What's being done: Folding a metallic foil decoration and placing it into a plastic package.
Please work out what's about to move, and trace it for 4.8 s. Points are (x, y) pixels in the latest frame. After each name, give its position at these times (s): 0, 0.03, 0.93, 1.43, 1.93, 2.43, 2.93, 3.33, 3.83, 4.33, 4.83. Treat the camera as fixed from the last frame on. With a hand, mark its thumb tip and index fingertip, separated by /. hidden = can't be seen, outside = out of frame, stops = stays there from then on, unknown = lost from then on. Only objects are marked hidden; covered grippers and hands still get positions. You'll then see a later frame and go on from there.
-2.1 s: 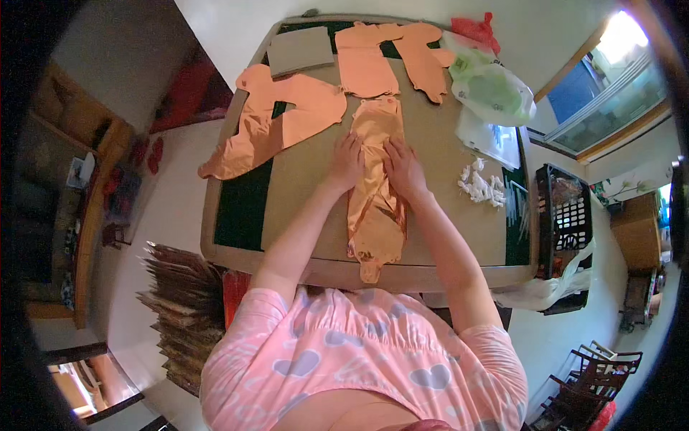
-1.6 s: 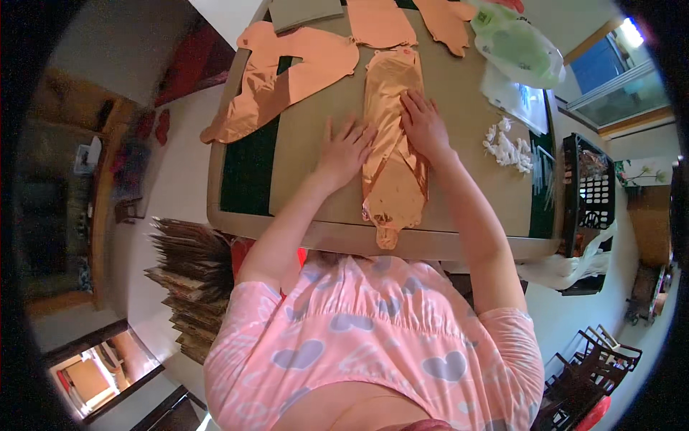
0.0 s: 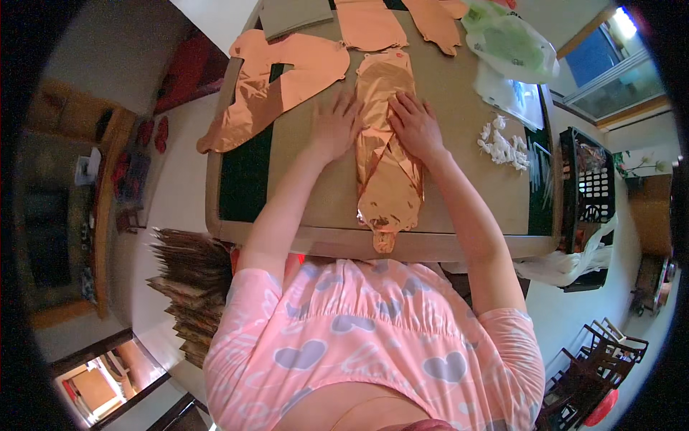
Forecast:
rose-gold foil balloon stack: (388, 149) (389, 148) (386, 148) (386, 147) (385, 149) (385, 144) (381, 133) (383, 133) (382, 135) (376, 127) (371, 102)
left hand: (362, 122)/(358, 98) (365, 129)/(361, 102) (357, 207)/(354, 164) (358, 142)/(359, 118) (360, 148)/(355, 111) (365, 181)/(357, 136) (386, 134)/(383, 106) (387, 138)/(383, 110) (386, 133)/(381, 107) (374, 105)/(367, 73) (296, 35)/(290, 26)
right hand: (394, 116)/(394, 97) (394, 117)/(395, 97) (393, 116)/(394, 97) (393, 118)/(394, 99) (392, 117)/(393, 98) (396, 116)/(397, 98) (403, 111)/(401, 95) (406, 75)/(401, 62) (441, 184)/(421, 167) (453, 169)/(439, 155) (453, 164)/(443, 150)

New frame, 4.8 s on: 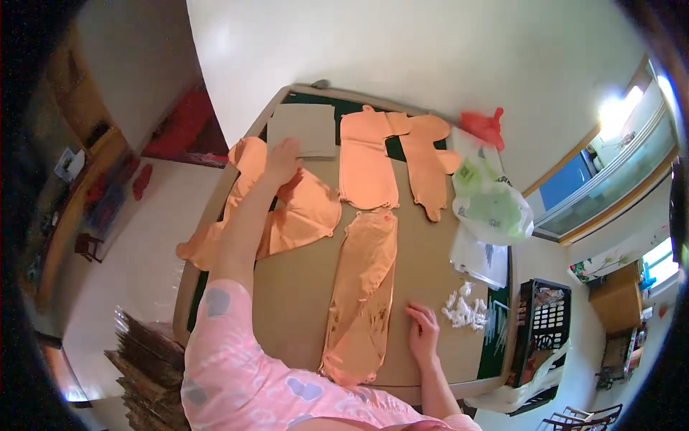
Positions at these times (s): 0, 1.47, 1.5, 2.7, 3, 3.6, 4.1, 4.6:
rose-gold foil balloon stack: (363, 296) (363, 296) (363, 296) (375, 265) (350, 357) (352, 351) (351, 353) (359, 353)
gray cardboard backing sheet: (303, 129) (362, 307) (363, 307) (367, 314) (398, 326) (329, 281) (328, 279) (395, 328)
left hand: (299, 158)/(296, 145) (348, 321)/(350, 300) (348, 321)/(351, 300) (348, 327)/(353, 307) (342, 328)/(346, 307) (339, 319)/(343, 300) (345, 313)/(348, 297) (344, 311)/(348, 295)
right hand: (416, 323)/(410, 311) (399, 303)/(408, 283) (398, 304)/(405, 285) (395, 244)/(403, 244) (406, 304)/(398, 301) (371, 302)/(370, 286) (370, 303)/(370, 287) (389, 309)/(397, 305)

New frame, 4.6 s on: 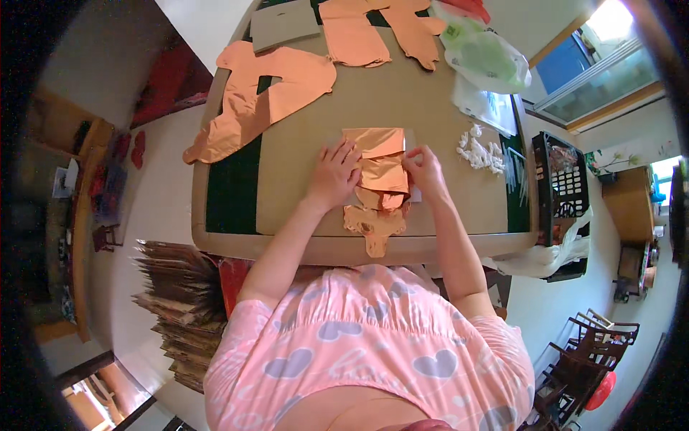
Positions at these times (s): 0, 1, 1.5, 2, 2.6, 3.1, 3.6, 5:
rose-gold foil balloon stack: (377, 181) (383, 151) (381, 151) (379, 126) (379, 124) (375, 124) (377, 121) (384, 140)
gray cardboard backing sheet: (411, 178) (419, 153) (478, 169) (392, 189) (395, 189) (397, 189) (390, 189) (383, 186)
left hand: (356, 170)/(356, 152) (360, 140)/(358, 123) (359, 141)/(357, 124) (359, 139)/(357, 124) (357, 114)/(351, 109) (359, 124)/(350, 127) (353, 138)/(350, 134) (351, 151)/(349, 144)
right hand: (401, 159)/(408, 156) (420, 128)/(425, 128) (519, 169)/(520, 169) (435, 179)/(439, 178) unknown

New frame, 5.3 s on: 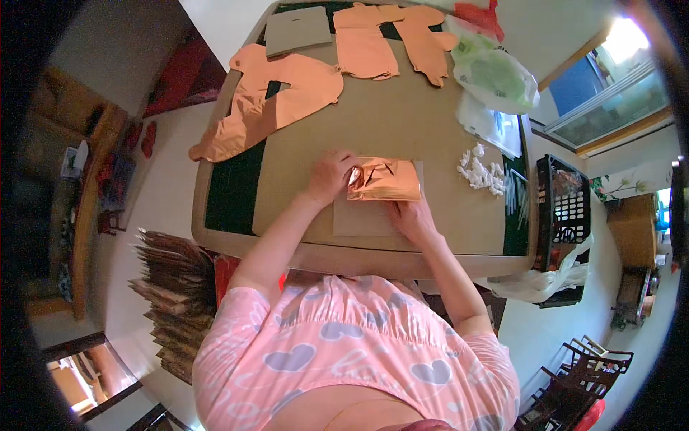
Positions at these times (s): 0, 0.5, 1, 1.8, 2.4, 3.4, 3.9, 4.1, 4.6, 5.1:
rose-gold foil balloon stack: (384, 180) (374, 183) (371, 188) (372, 189) (371, 189) (382, 190) (377, 192) (373, 190) (383, 191) (391, 192)
gray cardboard backing sheet: (375, 211) (366, 227) (366, 227) (366, 227) (366, 227) (366, 227) (366, 227) (366, 227) (366, 227) (373, 233)
left hand: (351, 169)/(356, 165) (350, 172)/(355, 163) (343, 181)/(343, 160) (351, 197)/(345, 185) (338, 179)/(338, 161) (360, 214)/(354, 177) (360, 213)/(352, 175) (360, 209)/(351, 173) (376, 191)/(376, 164) (379, 192)/(377, 164)
right hand: (394, 199)/(389, 187) (381, 172)/(382, 153) (380, 189)/(378, 166) (378, 191)/(378, 167) (379, 191)/(378, 168) (374, 236)/(370, 210) (392, 204)/(396, 180) (385, 192)/(392, 167) (387, 193)/(396, 168) (419, 178)/(425, 162)

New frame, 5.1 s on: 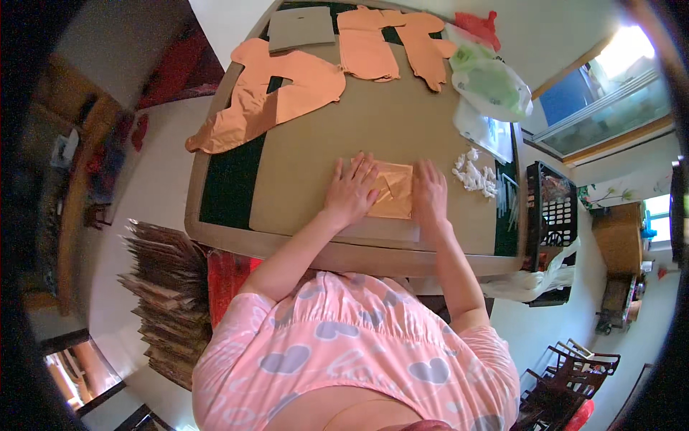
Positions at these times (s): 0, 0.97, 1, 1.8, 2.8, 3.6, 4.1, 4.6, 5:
gray cardboard backing sheet: (379, 226) (384, 225) (386, 225) (453, 114) (387, 155) (430, 180) stops
right hand: (415, 179)/(421, 164) (418, 179)/(423, 175) (418, 178)/(423, 174) (495, 127)/(498, 119) (389, 186)/(392, 163) (390, 183)/(393, 160) (409, 227)/(398, 210) (409, 232)/(398, 214) (401, 234)/(384, 217)

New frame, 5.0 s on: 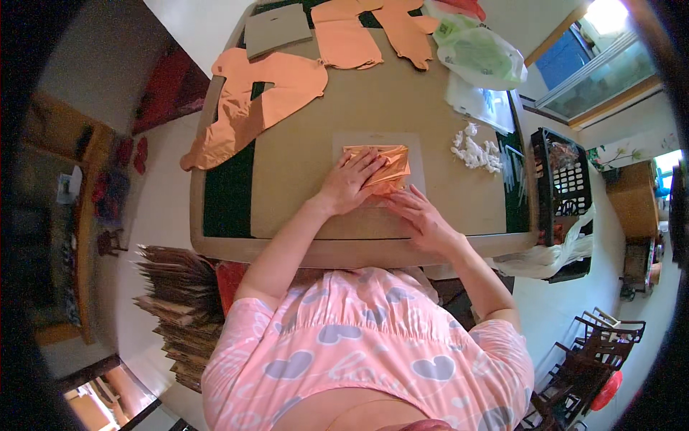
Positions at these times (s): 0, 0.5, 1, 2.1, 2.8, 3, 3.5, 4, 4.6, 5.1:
right hand: (405, 223)/(385, 207) (391, 193)/(384, 179) (375, 197)/(377, 182) (470, 156)/(474, 159) (407, 186)/(405, 175) (393, 194)/(387, 179) (402, 211)/(391, 196) (391, 202)/(380, 190) (408, 227)/(392, 215) (394, 194)/(385, 176)

